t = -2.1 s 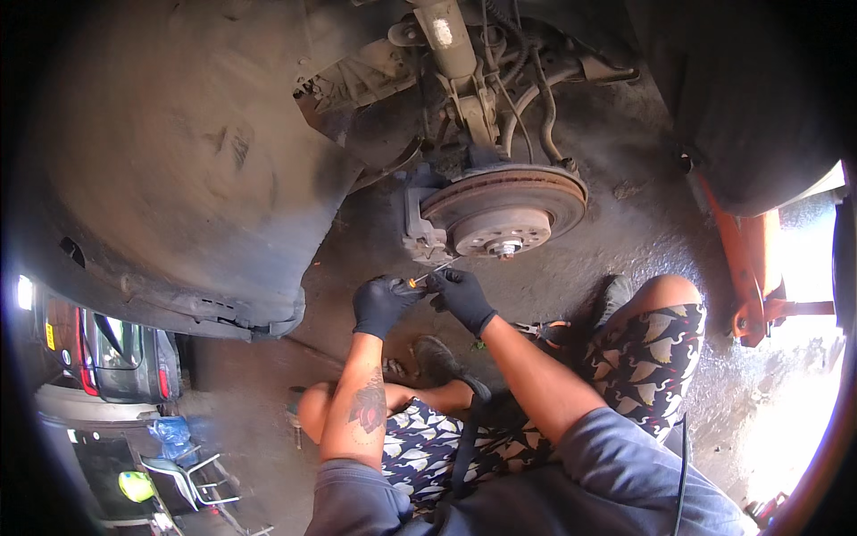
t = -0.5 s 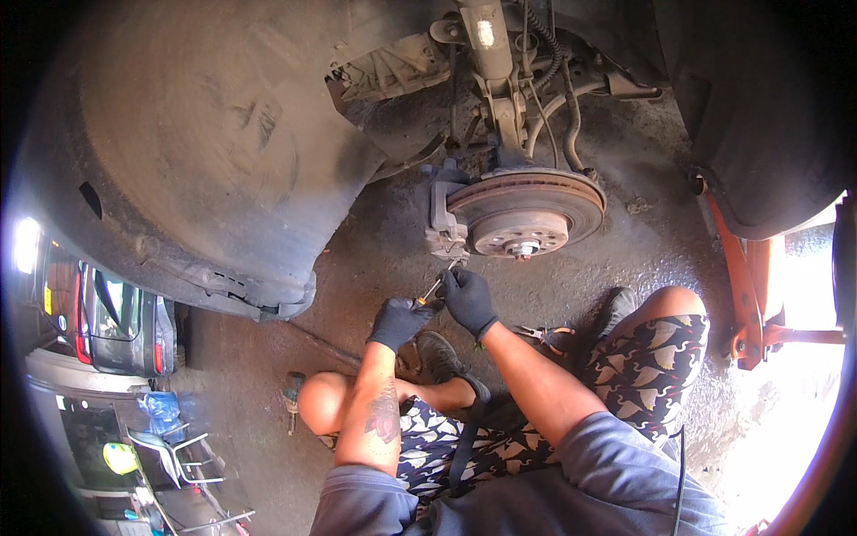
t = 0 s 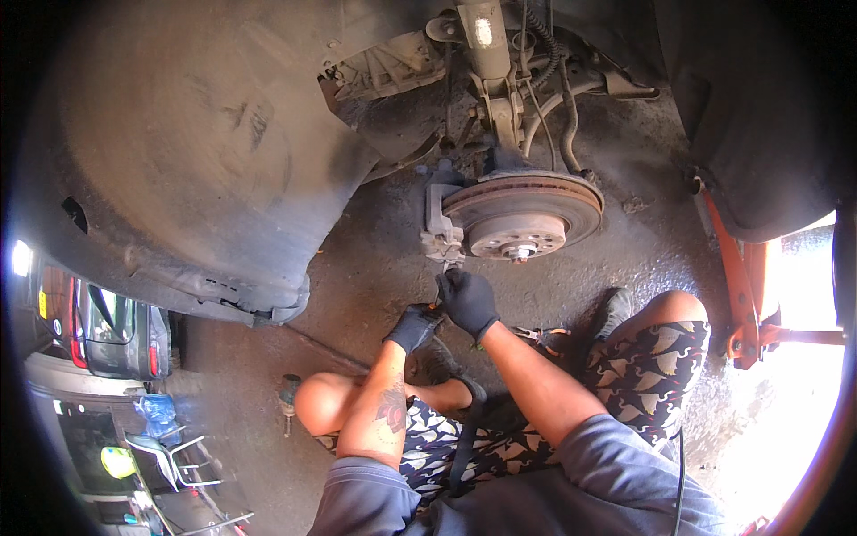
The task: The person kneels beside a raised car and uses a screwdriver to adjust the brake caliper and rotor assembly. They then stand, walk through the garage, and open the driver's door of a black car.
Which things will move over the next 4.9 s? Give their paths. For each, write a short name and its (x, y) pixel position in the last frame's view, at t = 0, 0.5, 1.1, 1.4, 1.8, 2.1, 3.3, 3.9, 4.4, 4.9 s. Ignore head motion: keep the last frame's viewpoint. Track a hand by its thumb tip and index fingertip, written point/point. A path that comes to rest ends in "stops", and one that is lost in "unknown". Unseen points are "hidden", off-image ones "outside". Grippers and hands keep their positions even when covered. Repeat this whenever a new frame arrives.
screwdriver with orange and black handle: (437, 303) (407, 273) (413, 282) (414, 269) (412, 263) (404, 278) (414, 286) (427, 268) (430, 269) (422, 266)
bent wire caliper spring clip: (451, 264) (451, 264) (457, 259) (461, 264) (477, 259) (472, 260) (435, 244) (440, 245) (443, 247) (442, 252)
left hand: (445, 310)/(440, 314) (415, 273)/(404, 272) (421, 287)/(407, 289) (423, 269)/(414, 269) (424, 264)/(415, 262) (417, 279)/(404, 285) (407, 253)/(417, 257) (442, 257)/(442, 258) (440, 264)/(437, 260) (431, 258)/(431, 261)
right hand: (439, 277)/(448, 285) (441, 272)/(439, 276) (460, 264)/(449, 265) (465, 270)/(453, 271) (463, 262)/(458, 270) (466, 261)/(464, 268) (453, 243)/(443, 231) (466, 246)/(466, 243) (461, 245)/(464, 242) (465, 252)/(459, 239)

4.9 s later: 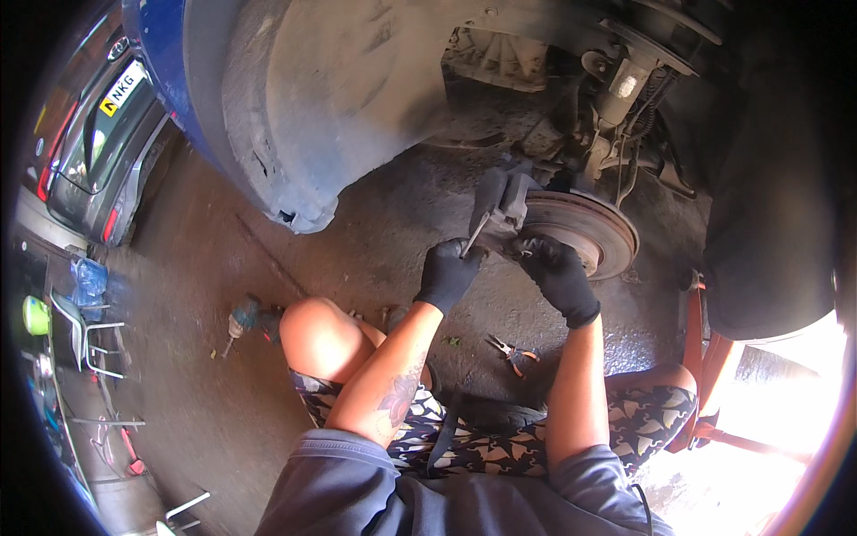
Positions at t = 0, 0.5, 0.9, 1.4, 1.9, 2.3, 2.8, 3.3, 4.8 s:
screwdriver with orange and black handle: (463, 253) (465, 253) (472, 251) (461, 266) (403, 252) (423, 244) (430, 251) hidden (446, 249)
bent wire caliper spring clip: (506, 249) (510, 249) (514, 249) (518, 246) (480, 252) (491, 255) hidden hidden (484, 230)
left hand: (477, 250)/(472, 253) (479, 249)/(468, 257) (490, 249)/(482, 257) (487, 276)/(480, 277) (438, 251)/(437, 270) (456, 221)/(463, 247) (445, 233)/(446, 243) (501, 241)/(470, 209) (464, 216)/(471, 218)
right hand: (523, 259)/(521, 244) (525, 258)/(520, 248) (527, 244)/(517, 240) (542, 233)/(526, 230) (537, 253)/(535, 235) (501, 277)/(488, 273) (494, 308)/(490, 302) (490, 317)/(488, 318) (494, 248)/(516, 227)

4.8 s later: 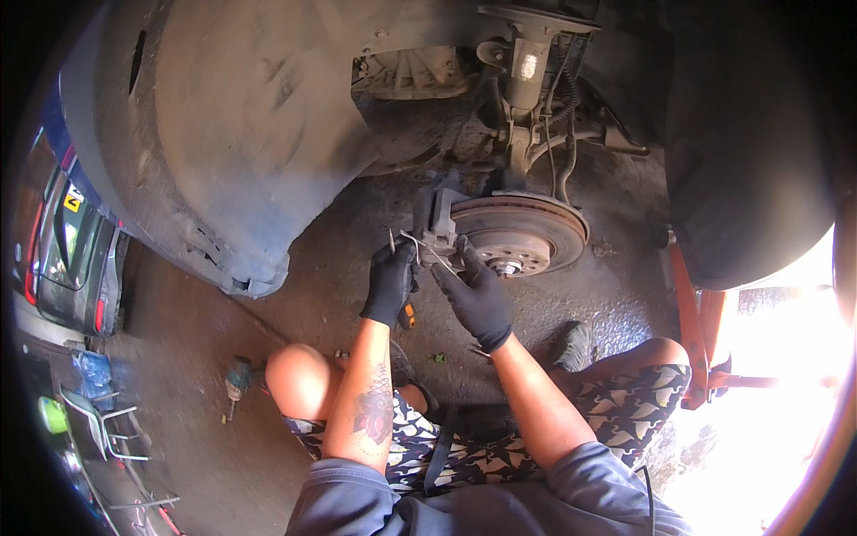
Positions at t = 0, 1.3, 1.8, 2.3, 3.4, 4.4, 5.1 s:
screwdriver with orange and black handle: (400, 279) (402, 282) (391, 265) (418, 271) (422, 263) (405, 257) (418, 266)
bent wire caliper spring clip: (431, 252) (429, 244) (448, 270) (460, 263) (468, 259) (451, 274) (451, 283)
left hand: (410, 243)/(418, 242) (413, 251)/(415, 251) (417, 244)/(420, 251) (446, 273)/(438, 266) (449, 255)/(446, 247) (432, 249)/(427, 242) (445, 266)/(445, 254)
right hand: (441, 270)/(463, 241) (435, 265)/(440, 243) (449, 286)/(439, 286) (455, 281)/(448, 283) (455, 277)/(457, 278) (468, 303)/(454, 285) (458, 279)/(457, 282)

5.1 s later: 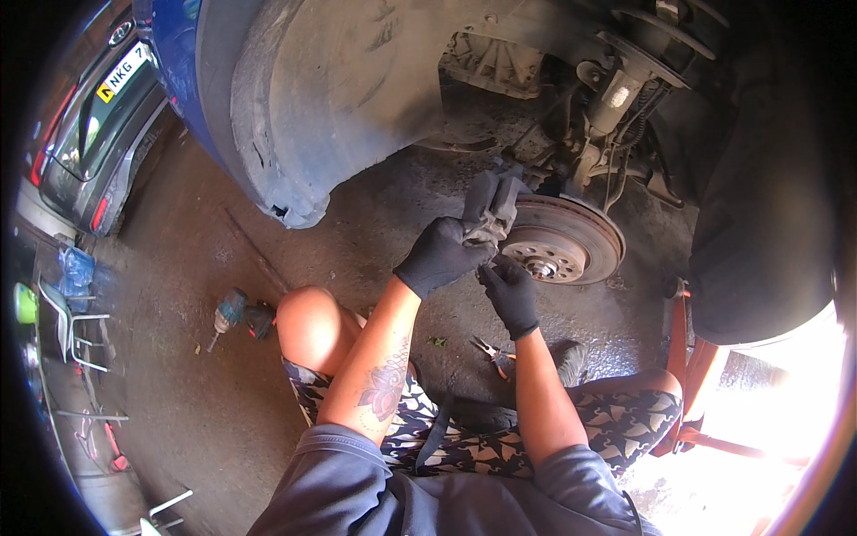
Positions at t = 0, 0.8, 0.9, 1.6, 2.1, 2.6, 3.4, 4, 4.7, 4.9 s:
screwdriver with orange and black handle: (459, 243) (424, 248) (428, 250) (444, 251) (444, 246) (449, 243) (432, 229) (443, 303) (446, 247) (450, 241)
bent wire caliper spring clip: (482, 268) (459, 272) (474, 269) (471, 260) (474, 267) (481, 253) (474, 245) (488, 263) (494, 259) (493, 254)
left hand: (485, 250)/(487, 239) (466, 260)/(458, 258) (462, 274)/(461, 266) (479, 236)/(471, 243) (457, 249)/(444, 247) (482, 231)/(482, 234) (453, 226)/(443, 235) (454, 251)/(456, 258) (465, 247)/(457, 260) (476, 241)/(468, 249)
right hand: (487, 267)/(484, 270) (503, 255)/(490, 254) (496, 256)/(482, 255) (477, 272)/(481, 265) (488, 266)/(485, 265) (488, 261)/(492, 259) (496, 256)/(498, 251) (537, 268)/(533, 266) (506, 257)/(507, 263) (499, 257)/(504, 262)

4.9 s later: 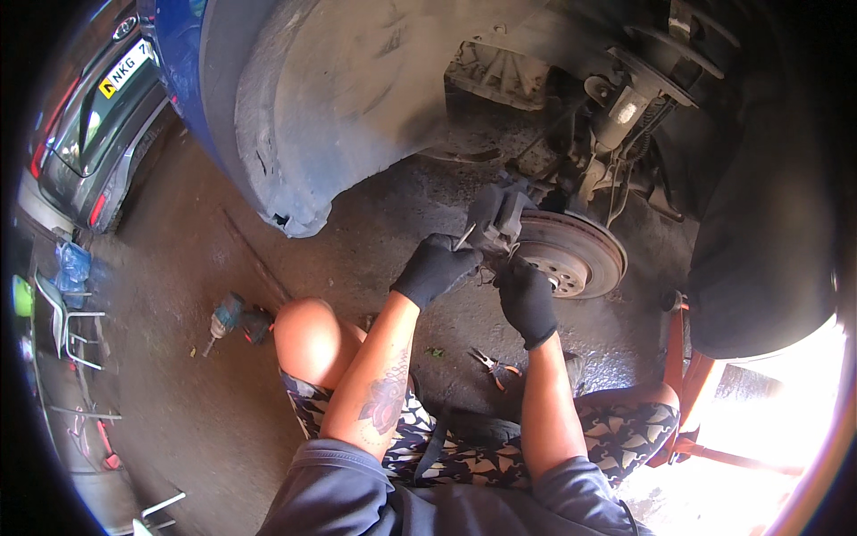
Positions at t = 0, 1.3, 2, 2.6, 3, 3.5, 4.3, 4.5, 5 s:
screwdriver with orange and black handle: (450, 253) (464, 268) (451, 373) stops
bent wire caliper spring clip: (493, 267) (491, 261) (487, 271) (481, 260) (486, 264) (485, 254) (478, 252) (489, 258) (489, 253)
left hand: (476, 254)/(468, 261) (486, 274)/(480, 269) (461, 324)/(454, 330) (476, 251)/(475, 255) (484, 273)/(484, 265) (476, 254)/(476, 246) (482, 255)/(480, 245) (498, 269)/(498, 259) (494, 259)/(493, 251)
right hand: (499, 270)/(504, 275) (500, 260)/(506, 265) (511, 264)/(510, 261) (496, 266)/(498, 269) (484, 282)/(486, 279) (469, 292)/(463, 294) (480, 274)/(470, 276) (477, 276)/(467, 283) (475, 279)/(475, 286)

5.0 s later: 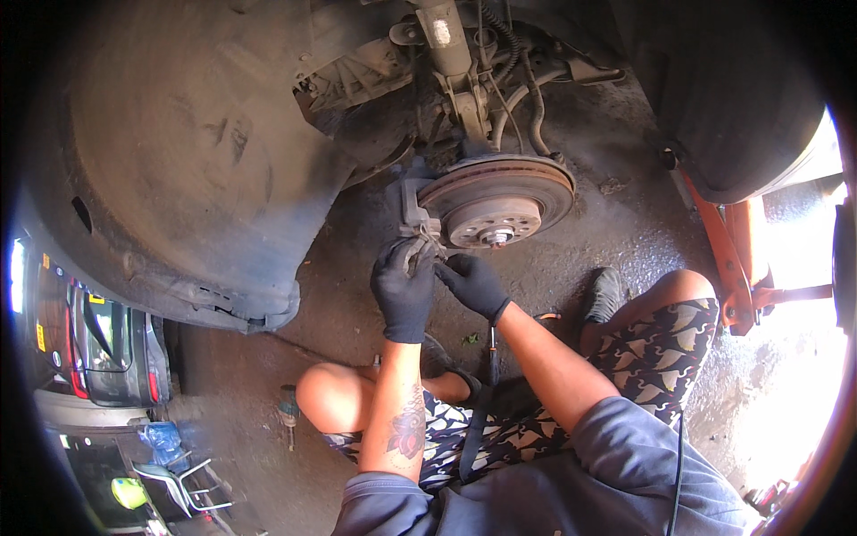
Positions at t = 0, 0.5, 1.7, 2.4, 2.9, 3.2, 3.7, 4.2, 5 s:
right hand: (435, 270)/(445, 273) (441, 255)/(441, 251) (437, 250)/(444, 253) (437, 253)/(445, 255) (440, 253)/(444, 246) (438, 252)/(442, 249) stops

